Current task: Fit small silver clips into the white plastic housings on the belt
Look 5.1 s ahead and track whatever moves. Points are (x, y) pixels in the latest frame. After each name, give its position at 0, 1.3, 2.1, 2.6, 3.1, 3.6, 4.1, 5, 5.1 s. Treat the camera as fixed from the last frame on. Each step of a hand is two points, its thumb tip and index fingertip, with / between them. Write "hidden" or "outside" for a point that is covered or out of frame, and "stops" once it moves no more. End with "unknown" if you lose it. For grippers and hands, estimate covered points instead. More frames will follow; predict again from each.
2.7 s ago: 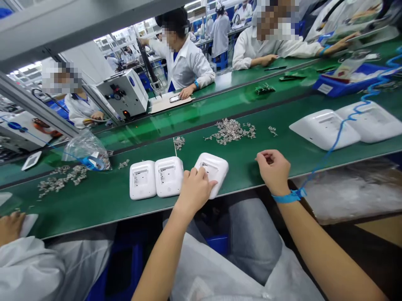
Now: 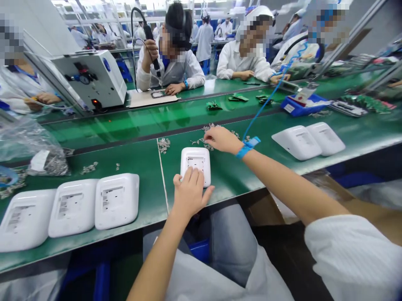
white plastic housing: (195, 166) (197, 182) (197, 182) (197, 182) (197, 182) (197, 182) (197, 182) (201, 179) (195, 181)
small silver clip: hidden (187, 138) (192, 139) (192, 139) (188, 146) (188, 147) (189, 146) (190, 165) hidden
left hand: (211, 185)/(204, 174) (186, 146)/(187, 148) (184, 147)/(187, 147) (186, 149)/(189, 151) (185, 149)/(189, 153) (184, 149)/(186, 155) (178, 147)/(177, 143) (196, 175)/(193, 168) (208, 188)/(199, 180)
right hand: (208, 140)/(206, 140) (185, 138)/(189, 140) (194, 138)/(194, 138) (193, 136)/(195, 138) (188, 144)/(191, 146) (189, 148)/(191, 150) (190, 146)/(193, 147) (193, 163)/(190, 166) (194, 167)/(191, 171)

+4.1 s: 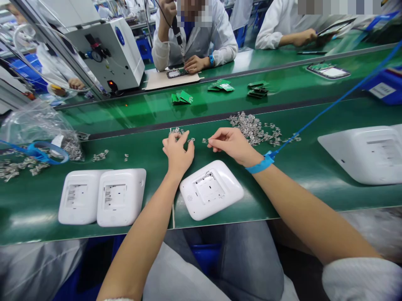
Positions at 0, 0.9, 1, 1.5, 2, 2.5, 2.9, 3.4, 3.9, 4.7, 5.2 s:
white plastic housing: (212, 190) (217, 188) (209, 187) (208, 187) (205, 189) (188, 193) (165, 190) stops
white plastic housing: (367, 155) (367, 155) (367, 155) (367, 155) (367, 155) (327, 164) (263, 196) (266, 190) (264, 186) stops
small silver clip: (205, 141) (203, 169) hidden hidden hidden hidden hidden hidden hidden hidden hidden
left hand: (191, 141)/(191, 135) (210, 187)/(207, 177) (225, 206)/(214, 192) (235, 212)/(217, 203) (234, 210)/(218, 200) (208, 221)/(194, 199) (251, 215)/(234, 189) (264, 195)/(260, 187) (222, 134)/(217, 127) (217, 125)/(214, 126) (221, 128)/(219, 128)
right hand: (206, 142)/(211, 143) (208, 167)/(204, 170) (209, 172)/(205, 177) (204, 176)/(206, 179) (204, 182)/(206, 185) (294, 162)/(321, 149) (236, 159)/(245, 151) (194, 142)/(194, 142) (219, 125)/(221, 127) (219, 127)/(220, 123) (223, 124)/(225, 126)

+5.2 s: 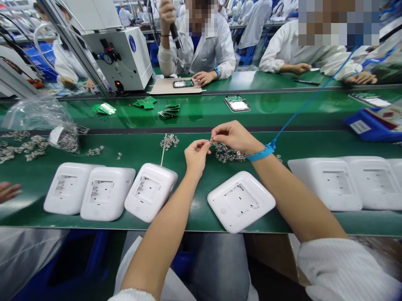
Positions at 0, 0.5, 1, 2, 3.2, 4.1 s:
white plastic housing: (241, 201) (241, 201) (228, 200) (224, 201) (170, 199) (139, 194)
white plastic housing: (327, 182) (327, 182) (327, 182) (327, 182) (327, 182) (216, 195)
small silver clip: (211, 141) (235, 155) hidden hidden hidden hidden
left hand: (210, 142)/(209, 142) (225, 172)/(224, 170) (241, 226)/(228, 215) (244, 235)/(227, 213) (192, 236)/(182, 212) (215, 236)/(205, 199)
right hand: (212, 139)/(213, 141) (238, 154)/(238, 157) (226, 192)/(225, 195) (226, 195)/(226, 201) (222, 176)/(237, 172) (207, 144)/(205, 147)

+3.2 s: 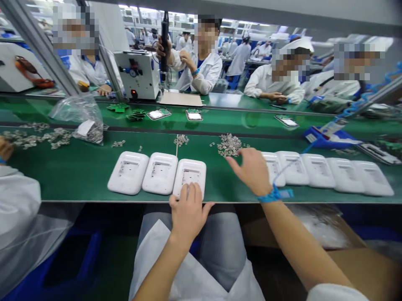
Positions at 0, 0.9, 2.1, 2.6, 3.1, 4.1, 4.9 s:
white plastic housing: (190, 178) (165, 173) stops
white plastic housing: (271, 169) (215, 181) (211, 178) (211, 178) (211, 178) (210, 177) (216, 177)
left hand: (211, 199)/(201, 184) (226, 198)/(217, 177) (222, 190)/(213, 173) (219, 187)/(211, 171) (220, 187)/(212, 171) (219, 186)/(212, 173) (216, 175)/(210, 170)
right hand: (229, 160)/(239, 158) (213, 143)/(211, 145) (212, 166)/(211, 169) (213, 165)/(212, 166) (215, 166)/(212, 167) (213, 168)/(213, 171) (243, 162)/(245, 164)

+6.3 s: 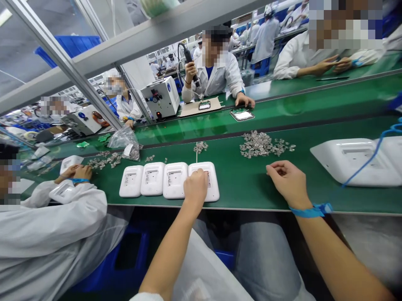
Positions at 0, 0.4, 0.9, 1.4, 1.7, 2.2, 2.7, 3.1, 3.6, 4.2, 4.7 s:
white plastic housing: (203, 181) (186, 180) stops
white plastic housing: (355, 161) (351, 159) (261, 188) (254, 184) (256, 182) (255, 181) (254, 179) (245, 183) (247, 184) stops
small silver clip: hidden hidden hidden hidden hidden (210, 155) (211, 152) (229, 170) (230, 175) hidden hidden
left hand: (204, 173)/(200, 176) (213, 178)/(213, 178) (265, 208)/(257, 186) (259, 198)/(248, 191) (259, 197)/(249, 190) (257, 194)/(248, 189) (255, 192)/(246, 188) (231, 175)/(230, 171) (226, 174)/(231, 178) (247, 185)/(247, 187) (246, 185)/(245, 189)
right hand: (268, 167)/(270, 168) (330, 167)/(344, 165) (238, 160)/(243, 161) (206, 146)/(204, 145) (210, 146)/(206, 144) (212, 155)/(212, 153) (214, 152)/(213, 154) (228, 166)/(232, 168) (231, 180)/(230, 174) (246, 167)/(246, 169) (244, 168)/(245, 171)

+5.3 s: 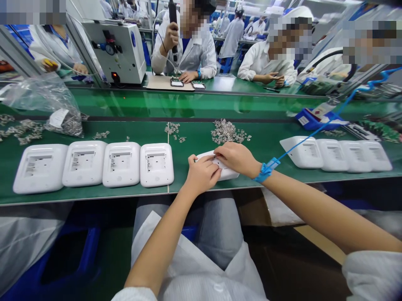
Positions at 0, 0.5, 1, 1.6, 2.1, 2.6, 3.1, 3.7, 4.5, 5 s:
white plastic housing: (217, 166) (220, 164) (211, 170) (188, 162) stops
white plastic housing: (303, 152) (303, 152) (303, 152) (302, 150) (286, 150) (253, 167) (252, 167) (247, 165) stops
left hand: (219, 168)/(216, 173) (220, 170)/(215, 175) (212, 163)/(201, 163) (237, 166)/(230, 168) (258, 179)/(253, 166) (262, 185)/(247, 176) (258, 179)/(246, 176) (258, 177)/(245, 174) stops
right hand: (218, 153)/(218, 156) (245, 148)/(247, 148) (249, 150)/(251, 151) (284, 152)/(297, 152) (280, 144)/(286, 144) (239, 130)/(238, 129) (245, 124)/(240, 123) (220, 125)/(219, 124) (204, 125)/(201, 127) (210, 125)/(209, 126)

